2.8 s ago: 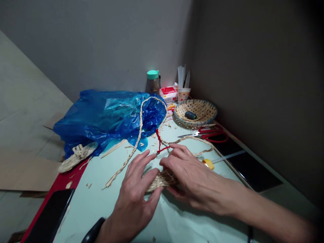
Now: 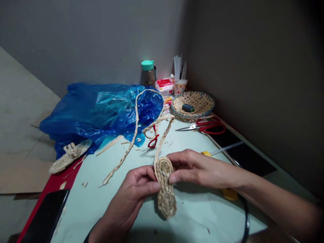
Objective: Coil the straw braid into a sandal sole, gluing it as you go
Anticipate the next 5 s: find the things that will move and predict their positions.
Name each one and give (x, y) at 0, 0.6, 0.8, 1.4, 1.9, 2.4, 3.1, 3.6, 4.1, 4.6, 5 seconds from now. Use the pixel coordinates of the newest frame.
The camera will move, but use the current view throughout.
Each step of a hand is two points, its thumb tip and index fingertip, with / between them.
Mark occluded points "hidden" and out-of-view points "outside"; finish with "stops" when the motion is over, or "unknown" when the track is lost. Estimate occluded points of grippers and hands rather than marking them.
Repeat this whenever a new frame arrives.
coiled straw sandal sole: (165, 188) (164, 184) (166, 159) (165, 160) (165, 161) (167, 160) (166, 164) (163, 169) (159, 160) (159, 164) (159, 158)
left hand: (165, 184)/(160, 181) (144, 155)/(148, 154) (132, 154)/(133, 152) (146, 160)/(146, 175) (136, 156)/(137, 171) (131, 156)/(130, 144) (134, 161)/(139, 167) (135, 163)/(131, 184) (152, 178)/(140, 150) (151, 176)/(153, 166) (148, 170)/(142, 158)
right hand: (166, 183)/(166, 183) (166, 175)/(160, 171) (172, 151)/(172, 152) (172, 149)/(166, 148) (171, 151)/(164, 150) (170, 151)/(167, 150) (174, 154)/(166, 151) (177, 168)/(167, 150) (167, 165)/(166, 151) (165, 172)/(166, 156) (168, 164)/(166, 148)

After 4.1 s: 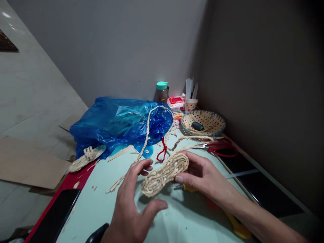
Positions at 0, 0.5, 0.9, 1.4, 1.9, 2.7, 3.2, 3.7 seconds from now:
coiled straw sandal sole: (166, 174) (165, 178) (165, 172) (166, 174) (166, 177) (167, 184) (168, 191) (178, 200)
long straw braid: (175, 144) (175, 144) (175, 144) (175, 144) (175, 144) (175, 144) (182, 146) (186, 150)
left hand: (157, 192)/(149, 162) (156, 189)/(160, 179) (154, 182)/(150, 170) (154, 185)/(155, 173) (155, 186)/(156, 173) (155, 190)/(159, 178) (157, 192)/(162, 182) (164, 203)/(171, 195)
right hand: (173, 181)/(173, 166) (170, 187)/(172, 172) (174, 180)/(173, 164) (173, 185)/(175, 170) (172, 188)/(174, 175) (169, 194)/(173, 183) (179, 167)/(175, 166) (178, 170)/(179, 176)

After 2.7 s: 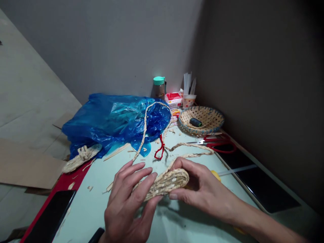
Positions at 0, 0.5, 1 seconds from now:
coiled straw sandal sole: (165, 184) (166, 190) (177, 200)
long straw braid: (171, 148) (180, 144) (185, 148)
left hand: (152, 190)/(156, 178) (154, 192)/(159, 182) (162, 202)/(169, 195)
right hand: (166, 195)/(171, 182) (177, 166)/(173, 165) (176, 170)/(178, 175)

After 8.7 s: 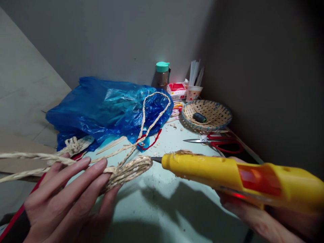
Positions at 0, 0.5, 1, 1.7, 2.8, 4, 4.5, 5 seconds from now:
coiled straw sandal sole: (123, 173) (122, 173) (121, 172) (108, 170) outside (175, 228) (170, 218) (168, 214)
long straw braid: (133, 150) (133, 150) (133, 150) (133, 150) (167, 148) (212, 166) (216, 168) (213, 169)
yellow hot glue gun: hidden hidden (235, 174) (218, 172) (235, 207) stops
left hand: (110, 183)/(109, 175) (111, 181)/(109, 174) (112, 180)/(109, 173) (99, 179)/(102, 163) (162, 232)/(180, 220) (156, 214)/(170, 207) (150, 206)/(165, 197) (148, 202)/(164, 195)

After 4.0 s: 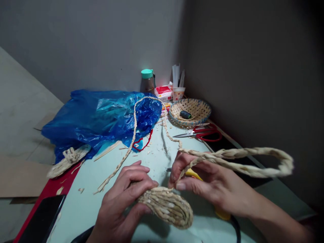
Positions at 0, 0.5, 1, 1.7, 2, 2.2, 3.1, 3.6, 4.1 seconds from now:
coiled straw sandal sole: (164, 205) (160, 199) (158, 196) (154, 188) (152, 186) (152, 184) (150, 179) (149, 176) (146, 174)
long straw braid: (195, 154) (198, 155) (197, 157) (200, 152) (201, 152) (196, 154) (181, 169) (178, 167) (176, 155)
left hand: (148, 198)/(158, 189) (144, 193)/(154, 182) (142, 190)/(153, 181) (141, 184)/(150, 177) (140, 184)/(148, 177) (140, 183)/(148, 175) (140, 180)/(145, 173) (141, 180)/(144, 173) (139, 180)/(143, 171)
right hand: (175, 183)/(175, 187) (177, 180)/(177, 187) (178, 180)/(178, 184) (181, 176)/(176, 179) (184, 175)/(177, 177) (185, 178)/(179, 179) (186, 176)/(181, 173) (185, 173)/(177, 171) (179, 163)/(175, 161)

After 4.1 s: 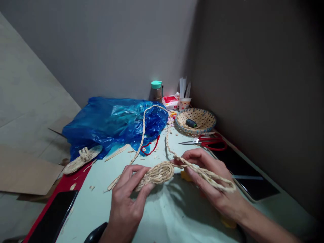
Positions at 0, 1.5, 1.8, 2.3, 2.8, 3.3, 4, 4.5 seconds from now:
coiled straw sandal sole: (154, 175) (158, 185) (158, 188) (157, 190) (158, 191) (158, 191) (162, 190) (160, 209)
long straw braid: (182, 161) (178, 157) (176, 163) (175, 166) (174, 166) (175, 166) (175, 160) (173, 158)
left hand: (148, 180)/(151, 173) (159, 189)/(157, 180) (161, 189)/(158, 178) (158, 190)/(158, 179) (159, 192)/(159, 176) (159, 191)/(159, 177) (165, 192)/(162, 179) (164, 186)/(161, 177)
right hand: (186, 165)/(183, 164) (172, 176)/(176, 156) (172, 179)/(174, 157) (174, 182)/(174, 160) (174, 181)/(173, 161) (174, 178)/(173, 159) (170, 169)/(171, 155) (164, 171)/(163, 158)

